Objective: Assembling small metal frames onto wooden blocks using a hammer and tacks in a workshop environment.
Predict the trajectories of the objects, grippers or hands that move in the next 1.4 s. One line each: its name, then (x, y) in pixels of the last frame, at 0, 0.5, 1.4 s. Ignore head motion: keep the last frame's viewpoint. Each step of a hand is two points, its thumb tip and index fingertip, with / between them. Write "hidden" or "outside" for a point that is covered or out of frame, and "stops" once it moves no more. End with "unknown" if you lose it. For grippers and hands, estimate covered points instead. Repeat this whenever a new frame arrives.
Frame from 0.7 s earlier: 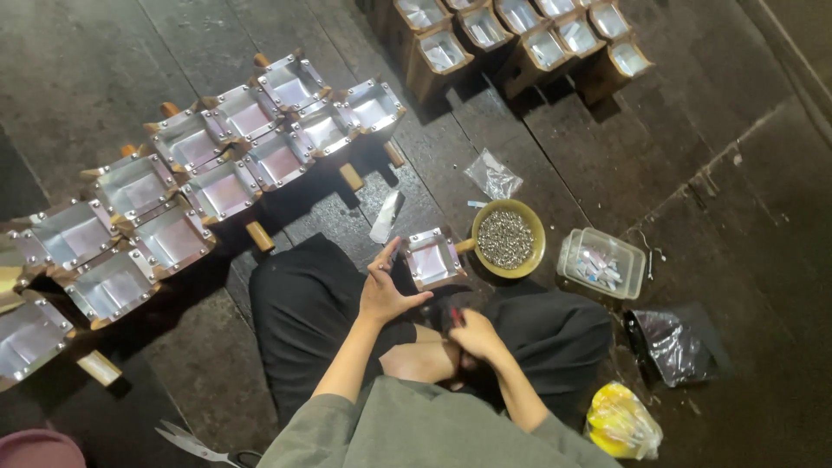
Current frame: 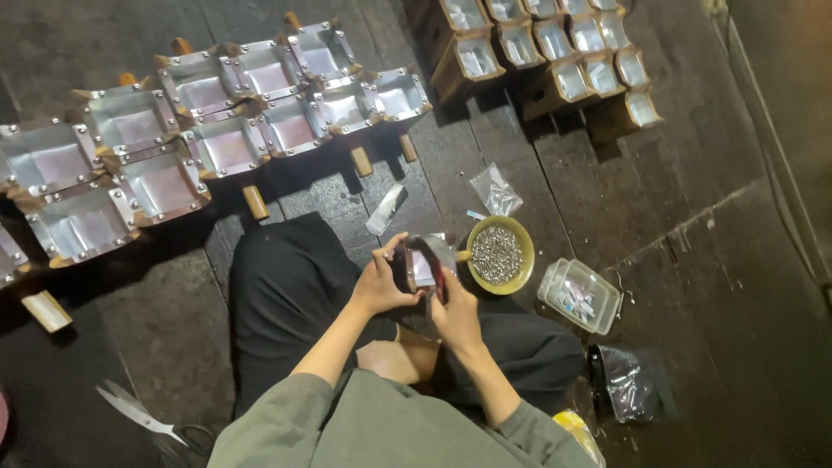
red-handled claw hammer: (437, 276) (440, 275) (459, 331)
right hand: (434, 297)/(436, 268) (435, 294)/(437, 269) (459, 355)/(454, 344)

